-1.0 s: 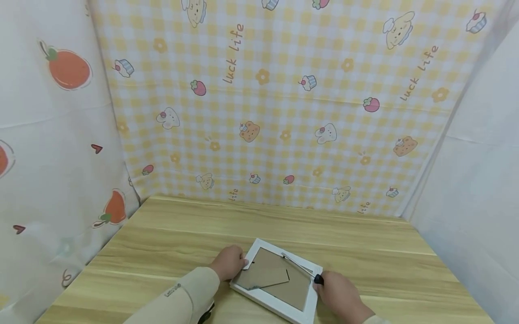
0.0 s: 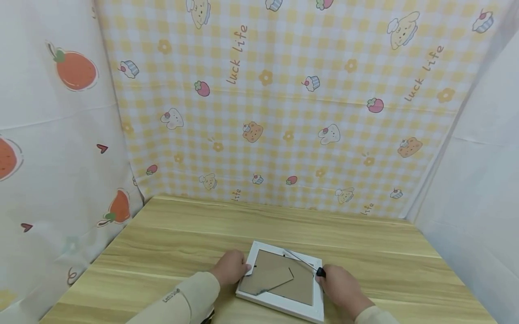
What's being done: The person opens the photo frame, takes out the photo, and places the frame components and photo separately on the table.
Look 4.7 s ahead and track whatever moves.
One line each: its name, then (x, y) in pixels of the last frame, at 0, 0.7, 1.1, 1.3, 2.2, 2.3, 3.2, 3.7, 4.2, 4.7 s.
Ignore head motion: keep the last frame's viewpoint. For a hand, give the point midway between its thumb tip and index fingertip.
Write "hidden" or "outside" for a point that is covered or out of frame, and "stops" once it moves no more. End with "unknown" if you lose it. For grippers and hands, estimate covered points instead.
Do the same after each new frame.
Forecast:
screwdriver with black and yellow handle: (319, 271) (319, 268) (319, 268) (319, 267) (319, 267) (320, 268) (316, 275) (309, 276) (300, 273) (298, 270)
right hand: (318, 283) (319, 280) (318, 279) (318, 278) (318, 278) (319, 279) (316, 285) (311, 287) (302, 282) (301, 278)

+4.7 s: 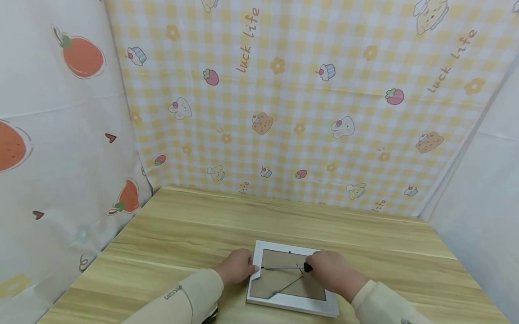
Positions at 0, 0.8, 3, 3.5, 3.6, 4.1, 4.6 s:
screwdriver with black and yellow handle: (306, 267) (301, 262) hidden (297, 260) (299, 262) (304, 270) (315, 266)

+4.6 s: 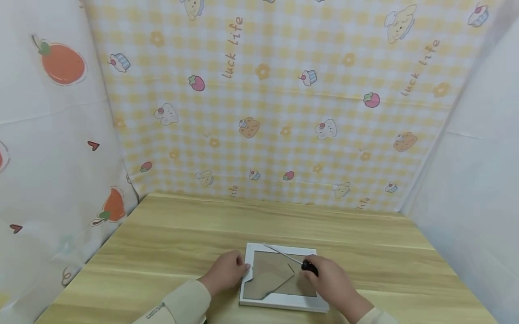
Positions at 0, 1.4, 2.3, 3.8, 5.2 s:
screwdriver with black and yellow handle: (305, 265) (353, 267) (385, 272) (388, 278) (377, 269)
left hand: (243, 271) (269, 272) (273, 279) (272, 279) (262, 280)
right hand: (299, 272) (349, 274) (380, 278) (386, 288) (367, 269)

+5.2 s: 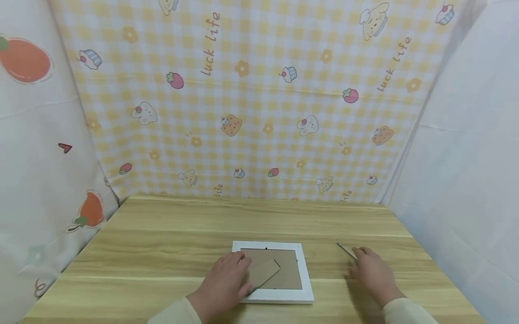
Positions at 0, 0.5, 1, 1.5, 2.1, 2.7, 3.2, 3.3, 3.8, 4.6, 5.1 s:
screwdriver with black and yellow handle: (358, 260) (371, 271) stops
left hand: (247, 277) (241, 274) (236, 274) (235, 274) (236, 273) (236, 274) (235, 276) (235, 276) (234, 279) (242, 280) (248, 287)
right hand: (350, 260) (320, 260) (293, 271) (272, 283) (269, 298) (273, 302) (275, 299) (275, 299) (276, 300) (279, 294) (275, 287)

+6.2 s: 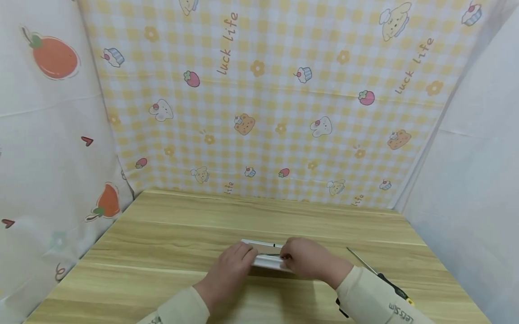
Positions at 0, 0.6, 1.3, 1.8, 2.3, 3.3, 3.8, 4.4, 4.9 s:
white photo frame: (274, 256) (277, 247) (281, 240) (277, 232) (275, 232) (269, 246) (266, 252) (265, 261) (264, 264)
left hand: (251, 257) (255, 245) (254, 233) (250, 227) (246, 227) (239, 247) (238, 253) (238, 261) (236, 267)
right hand: (279, 267) (282, 246) (290, 263) (294, 268) (293, 271) (295, 274) stops

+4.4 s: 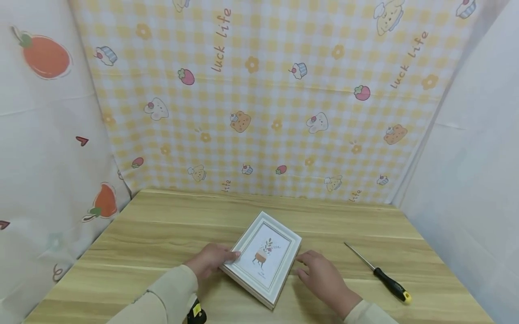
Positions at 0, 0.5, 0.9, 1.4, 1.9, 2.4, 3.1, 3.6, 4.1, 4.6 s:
left hand: (235, 259) (233, 264) (231, 267) (229, 267) (229, 268) (231, 259) (234, 263) (238, 269) (241, 269) (241, 266)

